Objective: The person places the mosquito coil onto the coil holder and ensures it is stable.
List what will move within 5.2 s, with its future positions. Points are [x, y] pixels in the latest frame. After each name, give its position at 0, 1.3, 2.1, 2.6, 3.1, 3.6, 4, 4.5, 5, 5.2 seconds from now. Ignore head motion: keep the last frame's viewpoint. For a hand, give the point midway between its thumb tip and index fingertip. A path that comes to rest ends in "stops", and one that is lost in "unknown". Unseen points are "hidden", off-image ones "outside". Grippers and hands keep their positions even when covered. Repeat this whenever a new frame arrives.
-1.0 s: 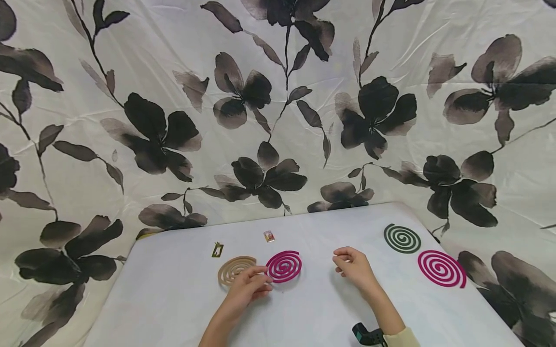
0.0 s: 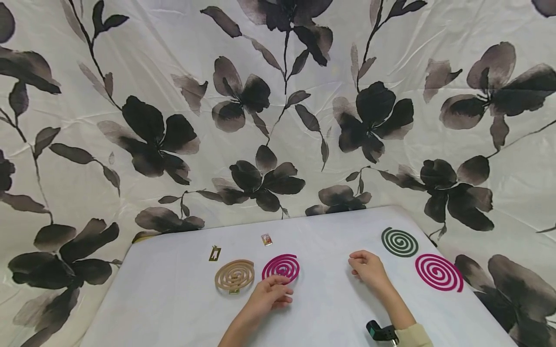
green mosquito coil: [400, 242] [400, 242] [400, 242] [400, 242] [400, 242] [400, 242] [399, 241] [395, 243] [388, 246] [385, 247]
left hand: [280, 281] [299, 290] [303, 284] [303, 285] [304, 287] [305, 287] [309, 287] [315, 287] stops
right hand: [341, 257] [368, 252] [378, 252] [381, 252] [381, 251] [382, 250] [381, 251] [377, 253] [370, 256] [368, 257]

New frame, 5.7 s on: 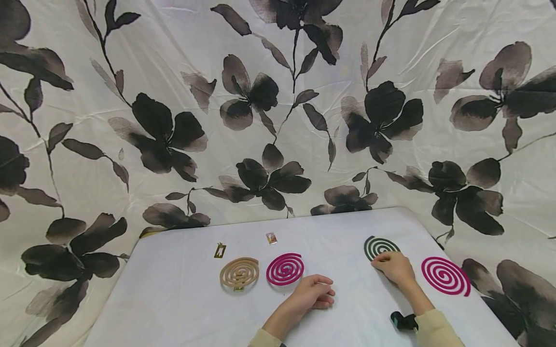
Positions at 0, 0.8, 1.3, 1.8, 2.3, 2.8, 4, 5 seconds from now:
green mosquito coil: [382, 251] [374, 254] [370, 256] [369, 258] [370, 257] [369, 257] [368, 259] [364, 259]
left hand: [323, 283] [324, 279] [324, 276] [330, 269] [333, 259] [338, 255] [343, 260] [340, 262]
right hand: [365, 261] [358, 265] [354, 267] [363, 254] [371, 248] [372, 248] [371, 251] [367, 249]

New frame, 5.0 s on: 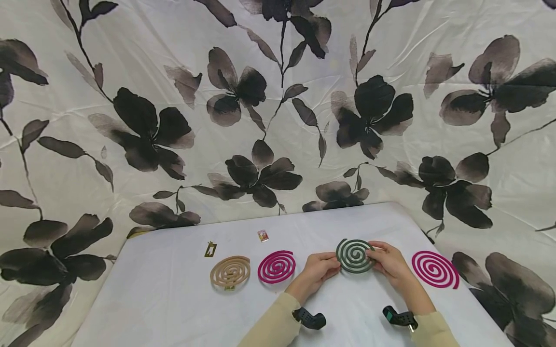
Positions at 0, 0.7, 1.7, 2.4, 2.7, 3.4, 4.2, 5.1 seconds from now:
green mosquito coil: [355, 255] [344, 263] [331, 266] [324, 263] [318, 263] [300, 268] [282, 269] [269, 257]
left hand: [331, 258] [330, 263] [312, 260] [307, 255] [301, 256] [284, 260] [265, 262] [253, 253]
right hand: [359, 245] [347, 252] [335, 259] [326, 259] [319, 261] [301, 266] [281, 264] [267, 254]

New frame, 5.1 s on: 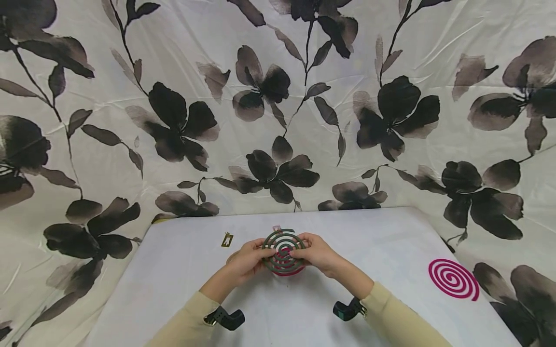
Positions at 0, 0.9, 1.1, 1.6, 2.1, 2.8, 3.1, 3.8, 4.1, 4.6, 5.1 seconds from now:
green mosquito coil: [284, 251] [280, 224] stops
left hand: [269, 246] [265, 221] stops
right hand: [283, 247] [278, 223] [278, 222] [277, 221] stops

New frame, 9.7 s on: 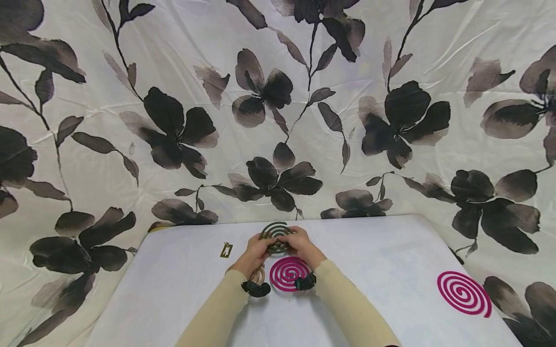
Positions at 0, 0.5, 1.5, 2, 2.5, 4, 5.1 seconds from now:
left hand: [266, 235] [266, 234] [263, 235] [258, 237] [251, 240] [211, 241] [170, 243]
right hand: [274, 232] [273, 234] [276, 234] [280, 235] [287, 237] [341, 248] [416, 256]

